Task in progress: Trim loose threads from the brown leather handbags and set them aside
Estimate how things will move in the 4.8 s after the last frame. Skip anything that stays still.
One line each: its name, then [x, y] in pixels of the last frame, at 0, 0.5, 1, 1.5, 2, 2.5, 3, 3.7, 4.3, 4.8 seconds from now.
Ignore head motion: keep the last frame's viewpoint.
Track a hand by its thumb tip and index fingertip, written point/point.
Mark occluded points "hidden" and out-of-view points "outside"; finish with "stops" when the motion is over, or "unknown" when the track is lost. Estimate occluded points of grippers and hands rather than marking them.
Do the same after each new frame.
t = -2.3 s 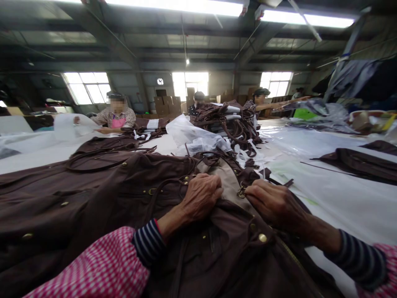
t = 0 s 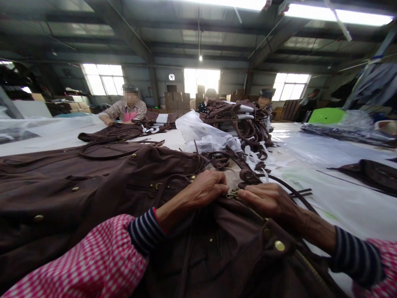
brown leather handbag: [222, 238] [222, 235] [222, 235] [221, 236] [221, 237] [221, 236] [220, 238] [219, 233] [219, 239] [223, 221]
left hand: [226, 190]/[224, 193] [225, 189]/[223, 192] [226, 189]/[223, 193] [227, 191]/[225, 195] [229, 191]/[234, 187] [229, 174]/[226, 168] [238, 193]/[238, 195] [240, 183]/[237, 184] [236, 180]/[234, 185] [239, 181]/[234, 187]
right hand: [247, 199]/[247, 206] [249, 199]/[251, 210] [248, 200]/[247, 211] [242, 197]/[242, 205] [237, 198]/[235, 200] [226, 186]/[229, 191] [248, 195]/[246, 198] [249, 170]/[251, 171] [241, 178]/[242, 179] [236, 181]/[239, 183]

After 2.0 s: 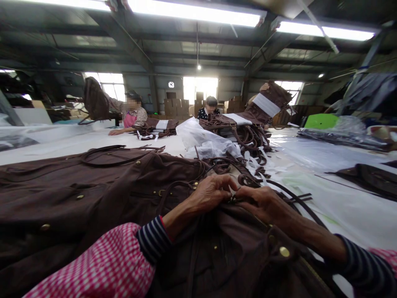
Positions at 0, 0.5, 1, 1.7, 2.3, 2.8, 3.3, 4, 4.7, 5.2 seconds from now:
brown leather handbag: [226, 243] [226, 242] [225, 244] [223, 240] [224, 246] [227, 227] [229, 205] [225, 228] [219, 243] [212, 237]
coiled brown strap with white wrap: [249, 180] hidden hidden hidden hidden hidden hidden [271, 187] [279, 181] [256, 186]
left hand: [232, 196]/[237, 192] [232, 180]/[228, 174] [240, 199]/[241, 200] [243, 189]/[240, 189] [239, 186]/[237, 190] [241, 186]/[237, 193] [238, 187]/[230, 194] [215, 204]/[233, 205] [218, 175]/[225, 181] [212, 172]/[219, 176]
right hand: [240, 204]/[238, 205] [229, 191]/[232, 196] [251, 201]/[249, 203] [251, 176]/[252, 176] [243, 184]/[244, 184] [239, 187]/[241, 189] [241, 187]/[241, 190] [287, 206]/[266, 195] [285, 190]/[274, 184] [243, 199]/[240, 196]

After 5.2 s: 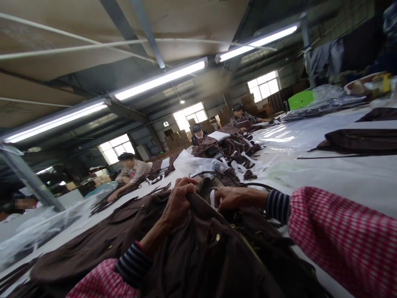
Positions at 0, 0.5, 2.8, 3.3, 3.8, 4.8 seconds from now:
brown leather handbag: [198, 247] [209, 242] [218, 232] [216, 229] [214, 225] [204, 237]
left hand: [191, 198]/[194, 199] [207, 186]/[211, 177] unknown
right hand: [219, 210]/[218, 208] [219, 210]/[224, 209] [252, 205]/[246, 206] unknown

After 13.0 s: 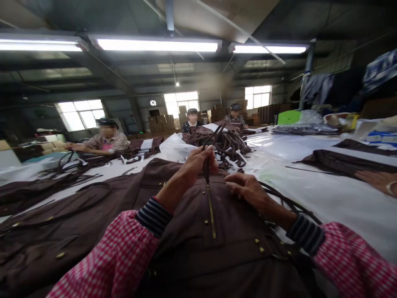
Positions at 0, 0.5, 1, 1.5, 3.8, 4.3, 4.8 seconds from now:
brown leather handbag: [205, 228] [190, 228] [193, 228] [186, 226] [102, 202] stops
left hand: [217, 146]/[215, 159] [221, 181]/[211, 189] [253, 195]/[257, 177] [172, 176]/[186, 163] [219, 155]/[216, 156] [225, 160]/[221, 163] [220, 159]/[216, 159]
right hand: [227, 182]/[225, 180] [251, 187]/[245, 180] [285, 192]/[277, 189] [295, 154]/[262, 151] [239, 172]/[233, 173] [234, 168]/[231, 170] [250, 194]/[252, 200]

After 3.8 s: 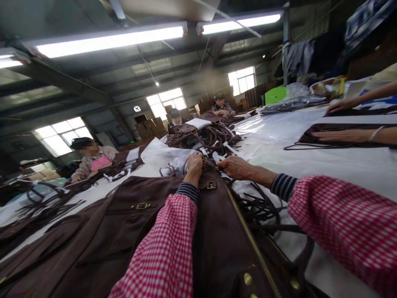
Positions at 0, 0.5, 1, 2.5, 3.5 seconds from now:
brown leather handbag: [198, 240] [198, 237] [199, 240] [201, 259] [196, 257]
left hand: [204, 153]/[202, 155] [212, 158]/[209, 162] [207, 157]/[203, 158] [217, 197]/[225, 202] [190, 224]/[205, 219]
right hand: [227, 170]/[221, 172] [222, 166]/[220, 168] [240, 200]/[243, 206] [234, 205]/[226, 205] [217, 197]/[215, 194]

